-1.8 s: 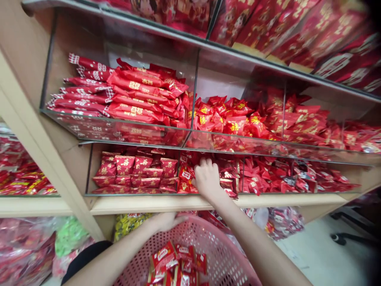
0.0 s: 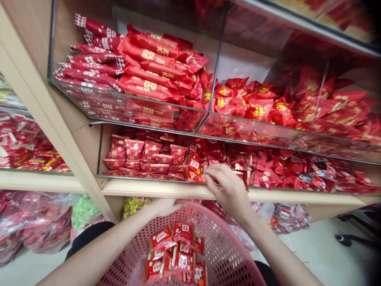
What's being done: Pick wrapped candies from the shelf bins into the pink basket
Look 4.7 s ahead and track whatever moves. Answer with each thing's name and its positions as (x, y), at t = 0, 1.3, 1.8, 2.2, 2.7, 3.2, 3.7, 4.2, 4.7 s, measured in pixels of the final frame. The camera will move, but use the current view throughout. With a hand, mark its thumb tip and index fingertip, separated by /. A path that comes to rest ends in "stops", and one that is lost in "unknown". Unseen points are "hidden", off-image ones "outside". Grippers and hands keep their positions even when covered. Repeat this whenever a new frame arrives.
pink perforated plastic basket: (179, 253) hidden hidden hidden (168, 279) (167, 282) (167, 284) (170, 280) (167, 282)
red candy packet with white label: (194, 168) (169, 230) (156, 235) (160, 232) stops
right hand: (206, 180)/(201, 173) (183, 236)/(183, 236) (164, 229)/(161, 229) (187, 247)/(186, 244) (186, 275)/(185, 253) (179, 262)/(181, 247) (198, 285)/(195, 265) (190, 255)/(192, 241) (170, 260)/(171, 246)

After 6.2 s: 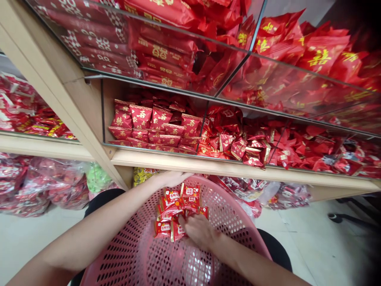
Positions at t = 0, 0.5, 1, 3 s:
right hand: (186, 238)/(181, 221) (178, 198)/(179, 188) (195, 199)/(195, 186) (193, 199)/(195, 190)

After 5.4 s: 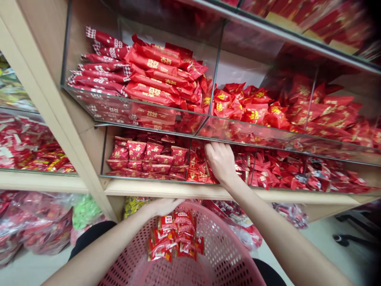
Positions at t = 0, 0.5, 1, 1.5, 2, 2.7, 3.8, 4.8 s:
pink perforated plastic basket: (179, 251) (175, 256) (172, 253) (178, 250) (185, 243) (181, 257) (169, 282) (170, 283)
red candy packet with white label: hidden (182, 215) (171, 215) stops
dark red gold-edged candy packet: hidden hidden hidden hidden (238, 181) (248, 194) (175, 282) (145, 274)
right hand: (209, 152)/(207, 150) (194, 221)/(192, 225) (174, 212)/(182, 219) (182, 208)/(186, 217) (243, 182)/(245, 191) (256, 184)/(256, 194) (184, 266)/(187, 272) (154, 284)/(153, 265)

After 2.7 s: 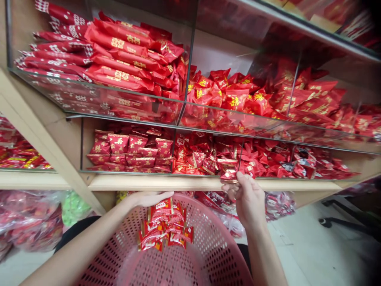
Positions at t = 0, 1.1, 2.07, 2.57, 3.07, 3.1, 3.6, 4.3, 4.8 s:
pink perforated plastic basket: (167, 248) (155, 272) (155, 273) (158, 269) (163, 249) (164, 248) (165, 254) (157, 266) (160, 258)
dark red gold-edged candy packet: (230, 184) (162, 271) (134, 265) (129, 263) stops
dark red gold-edged candy packet: hidden hidden hidden hidden hidden hidden (214, 162) (155, 261) (149, 263)
right hand: (237, 174)/(238, 184) (172, 256)/(174, 261) (142, 274)/(142, 256) (137, 277)/(138, 258) (208, 171)/(212, 163) (210, 168)/(216, 160) (205, 161)/(217, 153) (156, 280)/(155, 255) (152, 271)/(150, 259)

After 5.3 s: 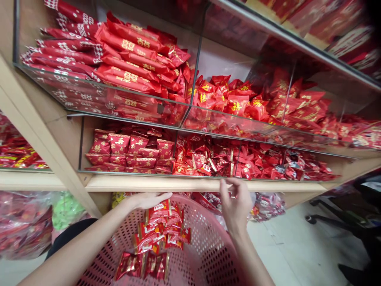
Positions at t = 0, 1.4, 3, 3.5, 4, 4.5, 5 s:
pink perforated plastic basket: (164, 249) (154, 269) (161, 257) (159, 262) (156, 265) (156, 262) (164, 253)
dark red gold-edged candy packet: hidden hidden (226, 155) (226, 158) (191, 264) (190, 259) (192, 257)
right hand: (221, 184)/(225, 180) (177, 245)/(182, 250) (224, 160)/(219, 146) (232, 167)/(228, 152) (205, 263)/(190, 255) (203, 251)/(192, 250) (221, 171)/(218, 165)

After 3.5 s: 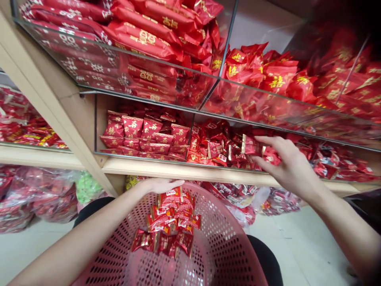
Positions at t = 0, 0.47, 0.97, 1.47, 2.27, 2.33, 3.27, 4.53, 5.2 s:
pink perforated plastic basket: (170, 241) (167, 244) (167, 242) (175, 234) (173, 241) (173, 241) (168, 247) (175, 237) (171, 241)
dark red gold-edged candy packet: (250, 146) (201, 247) (199, 242) (202, 242) stops
dark red gold-edged candy packet: hidden hidden hidden (237, 153) (240, 152) (240, 153) (154, 246) (152, 242) (152, 242)
right hand: (254, 157)/(251, 140) (214, 248)/(200, 239) (212, 237)/(201, 234) (240, 161)/(236, 154) (241, 157)/(239, 143) (242, 156)/(239, 142) (161, 255)/(156, 236) (224, 165)/(220, 157) (232, 158)/(235, 147)

